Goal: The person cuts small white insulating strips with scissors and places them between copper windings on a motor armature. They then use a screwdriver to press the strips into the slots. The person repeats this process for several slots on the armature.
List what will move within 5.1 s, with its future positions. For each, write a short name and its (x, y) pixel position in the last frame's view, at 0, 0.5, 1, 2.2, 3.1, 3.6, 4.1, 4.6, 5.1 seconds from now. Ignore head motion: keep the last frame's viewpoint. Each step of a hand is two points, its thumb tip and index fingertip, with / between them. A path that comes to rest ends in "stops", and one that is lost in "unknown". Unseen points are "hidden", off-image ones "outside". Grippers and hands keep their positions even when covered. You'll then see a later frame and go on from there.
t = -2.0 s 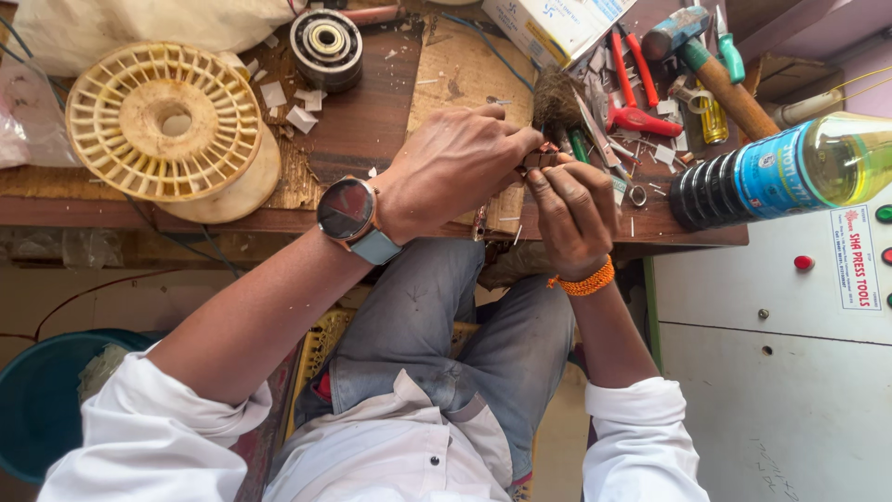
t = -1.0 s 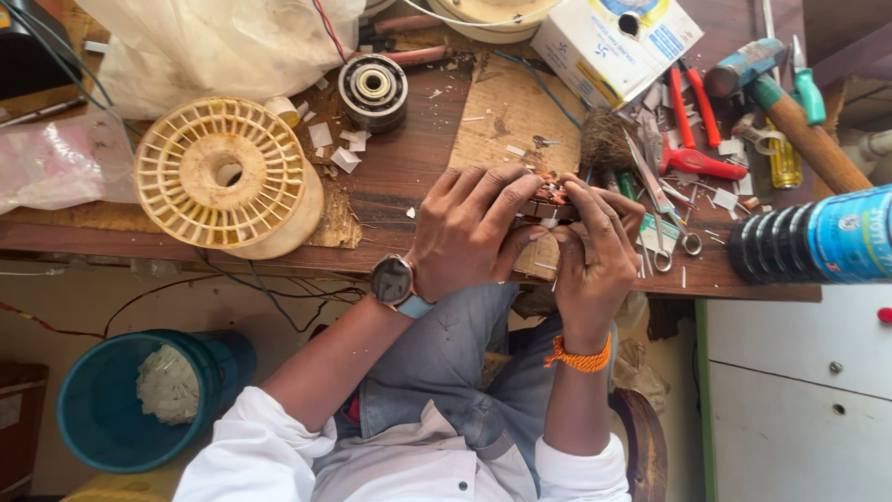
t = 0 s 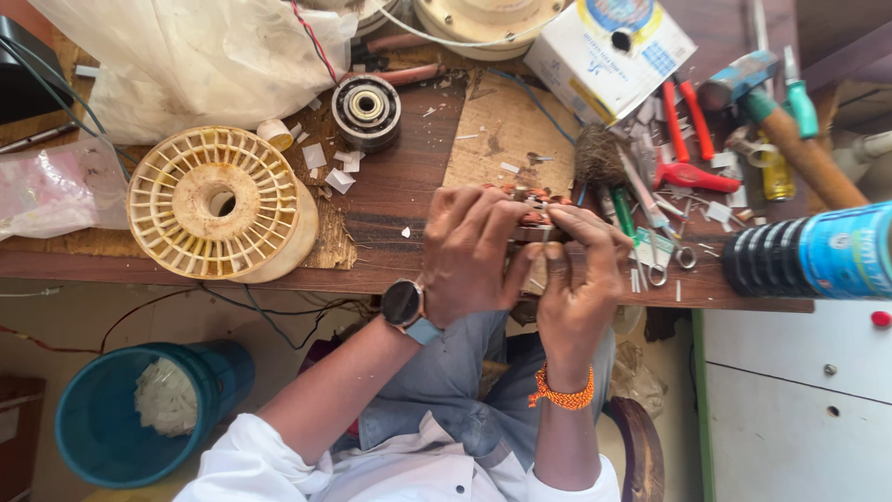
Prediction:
copper-wound motor armature: (532, 223) (528, 226) (514, 227) (535, 181) (550, 191) stops
steel scissors: (652, 220) (652, 220) (652, 220) (652, 220) (652, 220) (652, 220) (657, 277) (701, 294) (670, 314)
small white insulating strip: hidden hidden hidden hidden (342, 156) (362, 242) (430, 286) (486, 292) (517, 299)
left hand: (535, 240)/(523, 207) (525, 251)/(535, 204) (487, 251)/(498, 208) (512, 187)/(531, 141) (347, 166)/(333, 158) (377, 252)/(364, 243) (424, 287)/(427, 270) (477, 289)/(479, 279) (509, 292)/(512, 289)
right hand: (545, 236)/(555, 213) (642, 271)/(638, 255) (678, 303)/(675, 291) (655, 321)/(650, 313) (651, 335)/(642, 325) (690, 290)/(690, 282) (656, 324)/(696, 291) (680, 357)/(685, 322) (670, 371)/(645, 333)

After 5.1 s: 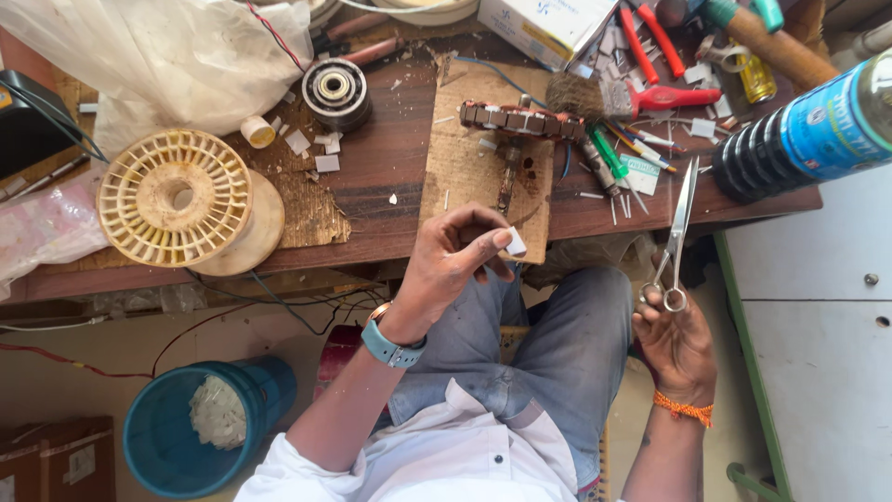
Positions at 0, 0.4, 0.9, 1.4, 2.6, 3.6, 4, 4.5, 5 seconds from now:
steel scissors: (677, 240) (563, 328) (552, 336) (547, 342) (591, 326) (656, 346) (624, 295) (539, 321) (510, 319)
small white insulating strip: (513, 243) (542, 278) (540, 280) (535, 279) (536, 270) (553, 329) (533, 303) (505, 265) (487, 265)
left hand: (503, 236)/(508, 235) (538, 272)/(537, 269) (539, 272)/(535, 273) (531, 272)/(527, 275) (531, 262)/(530, 264) (551, 337)/(550, 327) (558, 309)/(573, 288) (492, 266)/(497, 253) (482, 259)/(484, 255)
right hand: (689, 298)/(658, 267) (573, 406)/(528, 350) (557, 419)/(516, 359) (555, 429)/(507, 356) (578, 401)/(556, 370) (557, 341)/(572, 329) (563, 280)/(576, 258) (532, 375)/(507, 317) (515, 405)/(480, 348)

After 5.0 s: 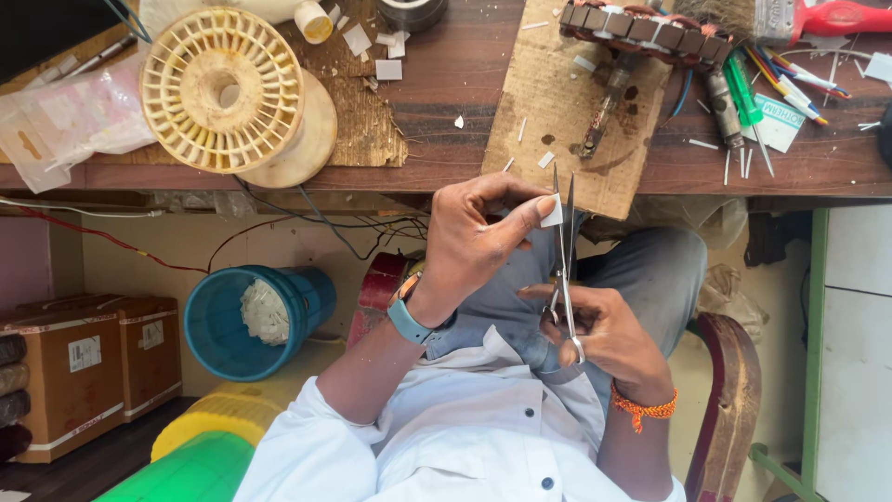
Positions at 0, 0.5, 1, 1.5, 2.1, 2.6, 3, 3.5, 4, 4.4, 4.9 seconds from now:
steel scissors: (564, 273) (561, 269) (577, 247) (554, 276) (555, 275) (852, 193) (831, 40) (804, 52) (797, 24) (819, 30) (819, 30)
small white insulating strip: (551, 211) (546, 211) (534, 157) (542, 189) (536, 189) (467, 205) (488, 227) (559, 247) (556, 235) (575, 241) (591, 242)
left hand: (546, 203)/(549, 199) (543, 199)/(546, 199) (523, 170)/(521, 162) (532, 186)/(535, 174) (528, 179)/(536, 174) (449, 198)/(462, 197) (473, 226)/(478, 219) (549, 247)/(551, 242) (545, 234)/(540, 231) (552, 241)/(563, 232) (582, 247)/(586, 234)
right hand: (555, 366)/(524, 298) (549, 361)/(534, 304) (547, 339)/(535, 280) (536, 366)/(523, 301) (539, 356)/(542, 327) (787, 224)/(847, 176) (806, 156)/(861, 123) (784, 151)/(835, 132) (824, 91)/(836, 80) (579, 250)/(588, 223) (591, 253)/(605, 242)

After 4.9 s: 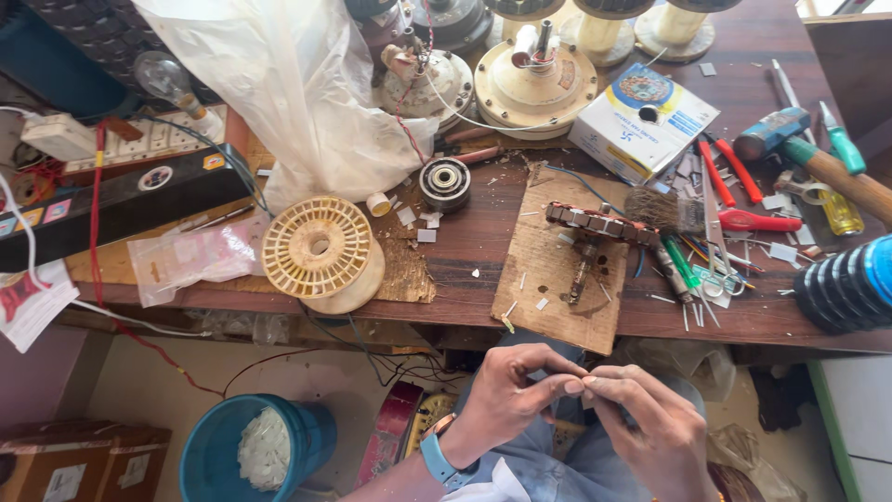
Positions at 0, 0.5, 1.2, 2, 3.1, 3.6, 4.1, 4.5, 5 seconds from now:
small white insulating strip: (585, 381) (582, 367) (618, 372) (584, 379) (583, 409) (563, 427) (644, 392) (648, 265) (630, 245)
left hand: (577, 384)/(581, 374) (572, 366)/(571, 359) (600, 375)/(605, 356) (579, 378)/(580, 371) (573, 425)/(582, 397) (545, 435)/(552, 424) (600, 272)/(657, 221) (588, 245)/(625, 179) (587, 264)/(634, 211)
right hand: (586, 391)/(597, 380) (589, 366)/(590, 354) (625, 363)/(636, 347) (585, 382)/(601, 375) (598, 403)/(595, 394) (574, 423)/(572, 416) (648, 393)/(654, 384) (652, 266)/(664, 266) (638, 245)/(641, 248)

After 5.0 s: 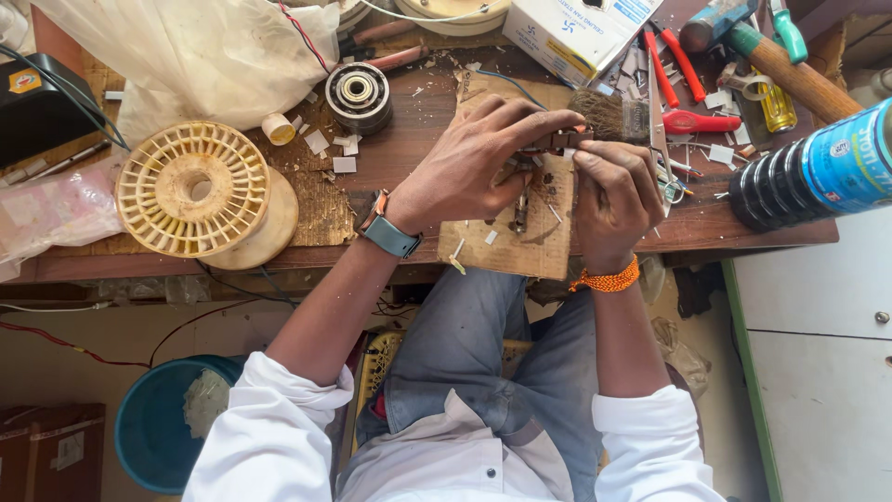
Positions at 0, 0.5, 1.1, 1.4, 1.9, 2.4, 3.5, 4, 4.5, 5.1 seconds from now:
small white insulating strip: (570, 153) (566, 165) (565, 160) (565, 155) (565, 149) (562, 145) (561, 163) (557, 156) (523, 156) (538, 153)
green-handled screwdriver: (634, 181) (634, 181) (634, 181) (634, 181) (634, 181) (634, 181) (634, 181) (627, 175) (623, 170) (680, 188)
left hand: (525, 178)/(574, 111) (544, 166)/(571, 115) (553, 170)/(565, 121) (552, 167)/(566, 119) (551, 162)/(567, 115) (552, 160)/(572, 114) (551, 167)/(542, 123) (549, 163)/(537, 131) (533, 189)/(540, 121) (546, 185)/(556, 130)
right hand: (578, 152)/(582, 155) (572, 161)/(584, 164) (574, 168)/(575, 159) (570, 162)/(568, 154) (577, 158)/(572, 148) (566, 152)/(575, 141) (564, 158)/(571, 120) (569, 158)/(575, 131) (628, 189)/(631, 148) (651, 185)/(687, 169)

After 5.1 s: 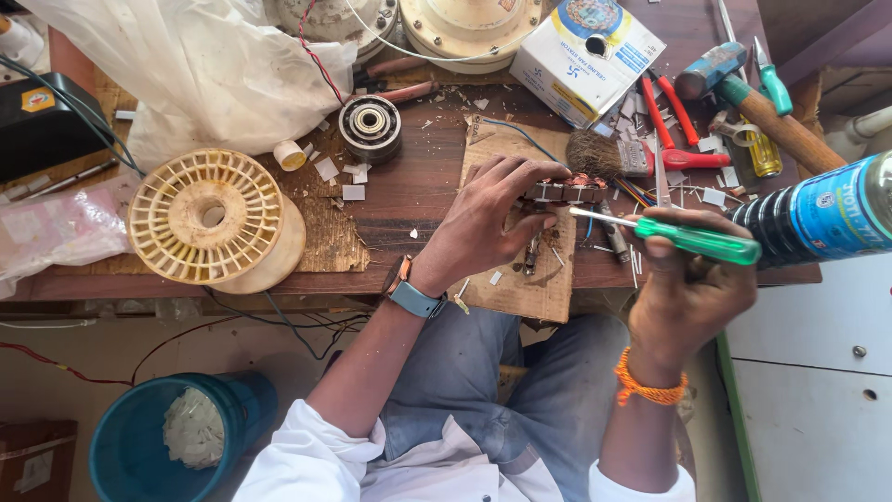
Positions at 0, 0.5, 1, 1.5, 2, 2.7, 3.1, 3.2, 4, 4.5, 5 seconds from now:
small white insulating strip: (544, 192) (547, 190) (549, 191) (551, 193) (556, 195) (560, 193) (562, 193) (561, 192) (545, 195) hidden hidden
green-handled screwdriver: (683, 237) (658, 228) (647, 240) (701, 230) (694, 197) (661, 219) (668, 181) (670, 162) (652, 180) (688, 218) (649, 228)
left hand: (550, 223)/(562, 172) (559, 221)/(572, 168) (568, 216)/(584, 171) (571, 217)/(584, 175) (580, 218)/(587, 152) (581, 218)/(586, 164) (579, 218)/(581, 177) (579, 217)/(581, 177) (566, 220)/(564, 181) (551, 222)/(565, 161) (559, 228)/(563, 173)
right hand: (654, 231)/(687, 216) (622, 214)/(659, 209) (614, 228)/(626, 215) (680, 217)/(684, 199) (672, 184)/(683, 171) (636, 198)/(656, 182) (631, 176)/(648, 153) (627, 163)/(646, 137) (622, 167)/(631, 154) (671, 208)/(664, 195) (611, 216)/(619, 201)

